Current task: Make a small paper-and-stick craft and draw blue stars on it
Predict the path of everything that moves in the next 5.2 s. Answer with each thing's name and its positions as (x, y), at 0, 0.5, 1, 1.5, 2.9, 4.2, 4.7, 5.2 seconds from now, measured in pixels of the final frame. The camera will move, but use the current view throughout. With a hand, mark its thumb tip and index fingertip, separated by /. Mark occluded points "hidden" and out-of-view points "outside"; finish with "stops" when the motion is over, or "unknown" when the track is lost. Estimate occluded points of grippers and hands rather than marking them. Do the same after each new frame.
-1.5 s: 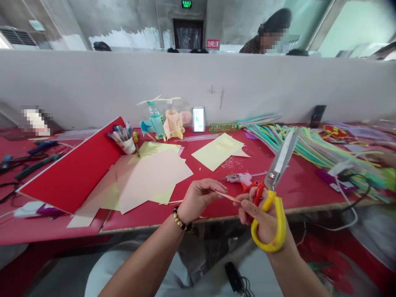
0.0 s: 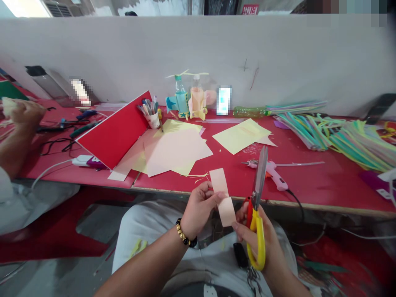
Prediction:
peach paper strip: (222, 197) (221, 209) (223, 206) (219, 200) (223, 211) (227, 212) (228, 216) (230, 224)
scissors with red and yellow handles: (256, 200) (253, 200) (254, 198) (254, 197) (254, 193) (269, 178) (279, 182) (260, 182)
left hand: (225, 191)/(223, 191) (229, 200)/(220, 192) (227, 197)/(220, 197) (226, 194)/(224, 195) (230, 207)/(228, 199) (227, 199)/(222, 195) (227, 198)/(224, 196) (226, 204)/(229, 206)
right hand: (232, 220)/(241, 213) (231, 221)/(241, 212) (229, 218)/(243, 210) (229, 214)/(241, 210) (234, 211)/(245, 203) (236, 197)/(247, 188) (241, 200)/(251, 191) (232, 201)/(245, 193)

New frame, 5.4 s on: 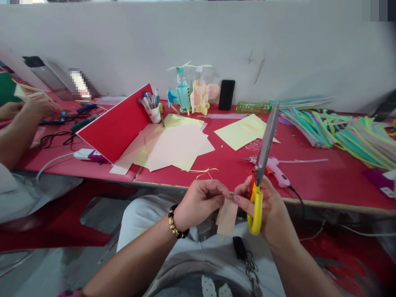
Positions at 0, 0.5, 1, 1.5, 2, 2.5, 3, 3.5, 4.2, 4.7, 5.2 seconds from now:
peach paper strip: (227, 216) (229, 209) (235, 202) (237, 201) (235, 201) (234, 199) (234, 202) (234, 201) (226, 196) (230, 202) (222, 200)
scissors with red and yellow handles: (259, 175) (268, 172) (274, 170) (291, 178) (290, 180) (289, 181) (291, 184) (289, 183) (294, 175) (266, 177) (282, 167)
left hand: (230, 198)/(231, 200) (234, 193)/(228, 198) (242, 214)/(235, 206) (230, 210)/(230, 211) (230, 206)/(221, 207) (227, 201)/(219, 202) (228, 203)/(218, 204) (229, 200)/(217, 202) (223, 195)/(211, 199) (227, 203)/(219, 200) (233, 196)/(222, 199)
right hand: (232, 196)/(247, 188) (238, 188)/(252, 183) (241, 187)/(256, 182) (246, 194)/(259, 189) (246, 195)/(259, 192) (246, 194)/(257, 191) (247, 196)/(259, 194) (246, 192)/(257, 193) (253, 189)/(262, 188) (238, 192)/(249, 188) (247, 184)/(257, 184)

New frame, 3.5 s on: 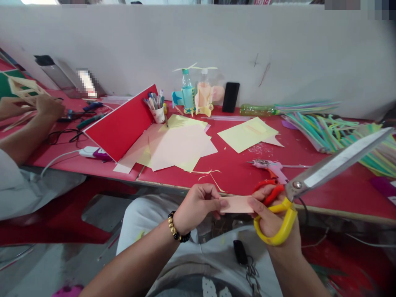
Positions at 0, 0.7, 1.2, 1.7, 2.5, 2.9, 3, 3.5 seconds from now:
peach paper strip: (237, 205) (229, 199) (233, 205) (225, 203) (224, 187) stops
scissors with red and yellow handles: (294, 188) (299, 180) (270, 181) (287, 172) (243, 219) stops
left hand: (232, 203)/(220, 205) (226, 198)/(214, 201) (230, 206)/(222, 203) (236, 199)/(225, 201) (226, 178)/(223, 185) (228, 179)/(223, 187) stops
right hand: (250, 196)/(261, 197) (256, 192)/(266, 192) (242, 196)/(253, 192) (251, 187)/(261, 188) (246, 252)/(232, 225) (246, 248)/(232, 223) (246, 247)/(233, 223) (249, 243)/(233, 235)

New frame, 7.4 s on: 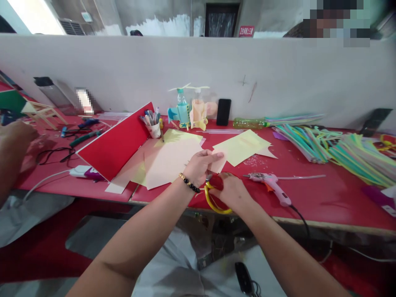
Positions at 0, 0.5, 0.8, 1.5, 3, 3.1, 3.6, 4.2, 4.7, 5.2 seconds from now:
peach paper strip: (217, 163) (230, 158) (234, 148) (234, 146) (266, 189) (265, 187) (254, 182) (254, 178) (258, 183) (258, 183)
peach paper strip: hidden hidden (222, 154) (220, 152) (248, 197) (248, 196) (240, 198) (243, 196) (245, 196) (245, 190)
scissors with red and yellow handles: (207, 178) (201, 172) stops
pink hot glue gun: (270, 181) (270, 181) (270, 181) (270, 181) (270, 181) (270, 181) (270, 181) (270, 181) (272, 181) (308, 193)
left hand: (225, 154)/(212, 159) (237, 157)/(227, 157) (228, 149)/(224, 151) (229, 151)/(221, 152) (248, 199)/(247, 200) (249, 196)/(246, 199) (247, 202)/(247, 187) (246, 194)/(246, 192) (237, 192)/(245, 200) (242, 190)/(247, 195)
right hand: (213, 188)/(218, 178) (235, 150)/(236, 157) (242, 145)/(243, 144) (246, 144)/(247, 145) (273, 195)/(279, 183) (270, 194)/(275, 182) (260, 193)/(261, 178) (252, 190)/(257, 177) (278, 193)/(282, 187) (288, 205)/(293, 207)

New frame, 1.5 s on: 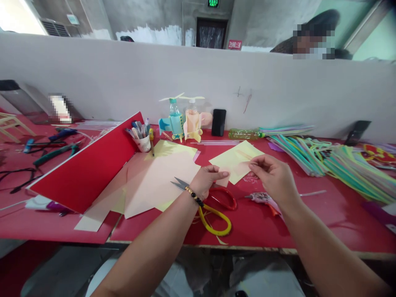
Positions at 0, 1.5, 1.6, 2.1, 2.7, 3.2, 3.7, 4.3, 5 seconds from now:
peach paper strip: (239, 172) (282, 229) (282, 229) (268, 220) (266, 213) (272, 221) (272, 221) (274, 212) (272, 207)
peach paper strip: (222, 178) (258, 239) (258, 238) (248, 236) (249, 231) (251, 230) (252, 224) (258, 211) (264, 221)
pink hot glue gun: (269, 200) (269, 200) (269, 200) (269, 200) (269, 200) (276, 202) (319, 220) (297, 194) (305, 194)
left hand: (231, 173)/(221, 173) (257, 236)/(255, 235) (258, 231)/(254, 233) (254, 236)/(252, 215) (252, 224)/(251, 221) (240, 220)/(251, 230) (246, 219)/(253, 225) (263, 224)/(258, 220) (267, 228)/(264, 229)
right hand: (250, 165)/(250, 165) (284, 227)/(289, 211) (280, 226)/(285, 211) (269, 223)/(269, 206) (259, 221)/(263, 204) (284, 218)/(287, 210) (299, 236)/(304, 237) (272, 217)/(280, 212) (277, 210)/(283, 202)

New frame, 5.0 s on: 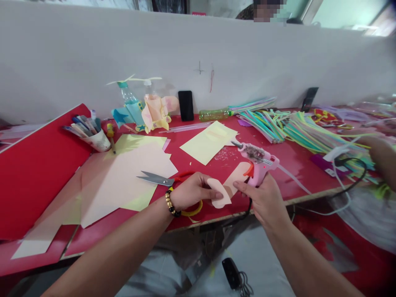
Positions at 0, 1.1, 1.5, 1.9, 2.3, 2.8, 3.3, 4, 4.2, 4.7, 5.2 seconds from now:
peach paper strip: (235, 178) (229, 184) stops
peach paper strip: (219, 193) (219, 197) (226, 204) stops
pink hot glue gun: (260, 159) (266, 178) (265, 177) (262, 184) (258, 185) (252, 184) (253, 184) (256, 186) (257, 188) (261, 190) (270, 180)
left hand: (226, 198)/(226, 200) (218, 194)/(219, 198) (225, 200)/(234, 191) (224, 205)/(229, 199) (224, 208)/(226, 205) (226, 207)/(226, 205) (226, 207)/(226, 205) (225, 207)/(227, 204) stops
right hand: (237, 179)/(244, 170) (258, 191)/(255, 182) (256, 193)/(252, 183) (257, 194)/(264, 208) (255, 197)/(269, 213) (249, 194)/(264, 211) (250, 195)/(262, 208) (252, 198)/(270, 213) (255, 200)/(274, 214) (258, 202)/(274, 216) (262, 194)/(273, 207)

